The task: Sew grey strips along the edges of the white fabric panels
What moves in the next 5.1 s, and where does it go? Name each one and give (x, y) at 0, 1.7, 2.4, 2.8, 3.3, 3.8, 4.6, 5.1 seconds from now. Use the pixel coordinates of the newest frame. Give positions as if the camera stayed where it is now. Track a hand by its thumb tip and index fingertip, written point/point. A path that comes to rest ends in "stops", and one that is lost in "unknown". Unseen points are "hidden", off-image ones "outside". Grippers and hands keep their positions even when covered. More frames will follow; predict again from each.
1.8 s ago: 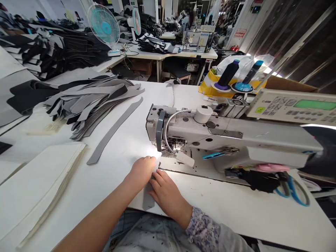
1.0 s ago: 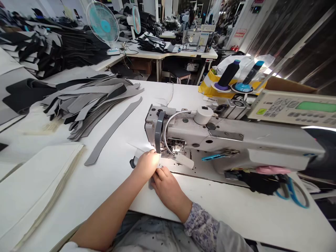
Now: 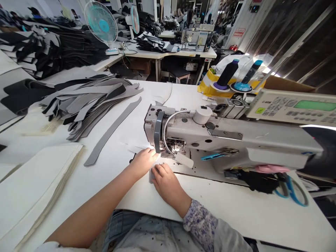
white fabric panel: (140, 122) (148, 96) (148, 96) (148, 96) (148, 96) (148, 96) hidden hidden
grey fabric strip: (111, 130) (111, 130) (138, 183) (150, 200) (149, 205) (148, 203) (142, 207) (144, 189)
left hand: (150, 160)/(154, 161) (125, 133)/(125, 130) (137, 212)/(141, 207) (153, 167)/(155, 157) (156, 169)/(158, 159) (155, 163)/(158, 155) outside outside
right hand: (152, 179)/(151, 169) (155, 174)/(151, 168) (143, 182)/(136, 178) (155, 209)/(148, 199) (154, 207)/(149, 199) (153, 197)/(147, 191) (150, 206)/(143, 198) (144, 228)/(138, 224)

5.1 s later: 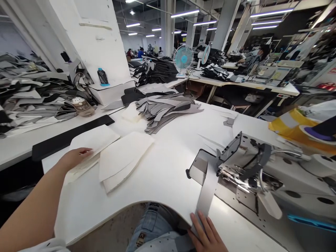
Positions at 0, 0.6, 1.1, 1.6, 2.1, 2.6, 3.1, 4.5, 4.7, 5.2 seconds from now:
grey fabric strip: (205, 200) (206, 205) (211, 222) (214, 231) (212, 225) (211, 223) (209, 220) (207, 223) (207, 219) (208, 209)
white fabric panel: (90, 146) (122, 152) (188, 179) (192, 204) (192, 202) (192, 201) (190, 198) (194, 168) (194, 163) (198, 155)
left hand: (93, 149)/(90, 151) (123, 165)/(122, 168) (180, 190)/(191, 182) (211, 181)/(206, 172) (210, 171)/(208, 171) (213, 171)/(207, 170) (211, 169)/(208, 169) (210, 192)/(207, 199) (210, 189)/(208, 195) (204, 185)/(207, 189)
right hand: (194, 238)/(189, 229) (195, 239)/(190, 233) (213, 209)/(206, 194) (214, 207)/(208, 203) (214, 202)/(209, 200) (214, 199)/(210, 196) (213, 196)/(209, 195) (200, 223)/(200, 202) (202, 219)/(204, 205) (203, 215)/(204, 200)

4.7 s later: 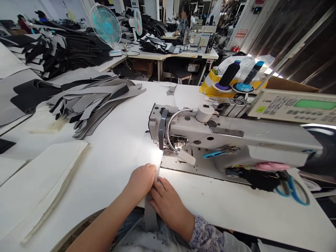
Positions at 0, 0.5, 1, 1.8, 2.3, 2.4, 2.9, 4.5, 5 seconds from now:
grey fabric strip: (150, 202) (152, 192) (156, 172) (161, 159) (157, 163) (157, 163) (157, 159) hidden hidden
white fabric panel: (132, 155) (137, 145) (140, 135) (142, 122) (142, 122) (143, 121) (143, 117) (144, 100) (144, 100)
pile of grey fabric strips: (94, 101) (94, 101) (94, 101) (94, 101) (94, 101) (94, 101) (94, 101) (94, 101) (88, 97)
left hand: (151, 172)/(152, 178) (146, 171)/(152, 172) (151, 165)/(152, 169) (157, 157)/(159, 158) (153, 158)/(156, 159) (151, 158)/(154, 160) (151, 156)/(156, 159) (122, 123)/(123, 122) (97, 112)/(85, 106)
right hand: (149, 203)/(149, 189) (150, 198)/(149, 185) (151, 196)/(151, 181) (152, 178)/(151, 169) (152, 184)/(152, 174) (152, 183)/(151, 175) (153, 177)/(152, 169) (159, 170)/(152, 167) unknown

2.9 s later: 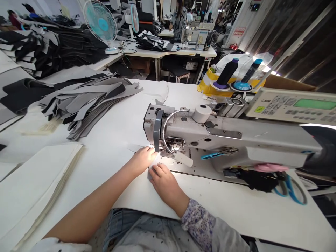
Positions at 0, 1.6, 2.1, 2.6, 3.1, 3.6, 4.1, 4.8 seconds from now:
white fabric panel: (139, 118) (140, 101) (140, 101) (140, 101) hidden hidden hidden hidden
grey fabric strip: hidden hidden hidden (90, 137) (137, 176) (150, 205) (152, 202) (149, 194)
pile of grey fabric strips: (89, 100) (89, 100) (82, 97) (97, 112) stops
left hand: (149, 158)/(153, 160) (119, 124)/(120, 123) (93, 113)/(80, 106) (95, 123)/(97, 125) (134, 230)/(151, 215) (154, 169)/(155, 159) (155, 163)/(158, 154) (155, 155)/(157, 151)
right hand: (150, 179)/(149, 170) (156, 172)/(149, 169) unknown

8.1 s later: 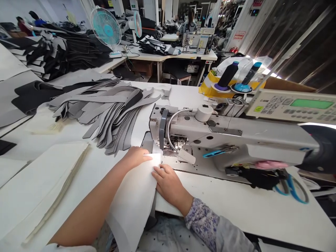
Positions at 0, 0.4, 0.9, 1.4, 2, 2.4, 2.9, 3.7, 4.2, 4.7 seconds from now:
grey fabric strip: (153, 209) (153, 207) (152, 205) (152, 200) (151, 195) (150, 199) (150, 196) (154, 180) (155, 173) (155, 171)
white fabric panel: (134, 199) (136, 194) (135, 192) (135, 189) (135, 183) (129, 163) (134, 151) (141, 137) (141, 132) (142, 130)
left hand: (151, 157)/(143, 162) (153, 154)/(149, 154) (153, 153)/(147, 156) (154, 150)/(151, 152) (156, 152)/(153, 150) (150, 175)/(149, 182) (148, 172)/(152, 174) (152, 162)/(153, 165) (150, 161)/(155, 160) (151, 161)/(154, 163)
right hand: (157, 182)/(151, 174) (158, 177)/(153, 171) (157, 177)/(153, 171) (158, 172)/(153, 168) (157, 164)/(154, 160) (158, 174)/(155, 174) (150, 202)/(147, 188) (152, 196)/(151, 183) (152, 197)/(151, 187) (151, 193)/(150, 186)

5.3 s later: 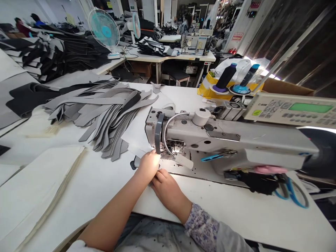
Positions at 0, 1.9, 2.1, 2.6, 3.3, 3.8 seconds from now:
white fabric panel: (139, 126) (159, 99) stops
grey fabric strip: hidden hidden hidden (106, 126) (151, 199) (155, 205)
pile of grey fabric strips: (104, 111) (103, 113) (97, 112) (91, 107) (95, 114) (95, 114)
left hand: (152, 161)/(156, 161) (136, 135)/(137, 129) (118, 135)/(116, 131) (110, 122)/(109, 124) (145, 197)/(147, 200) (156, 162)/(157, 153)
right hand: (152, 185)/(149, 180) (157, 174)/(152, 168) (156, 174)/(151, 169) (156, 173)/(150, 170) (148, 189)/(141, 183) (157, 197)/(148, 189)

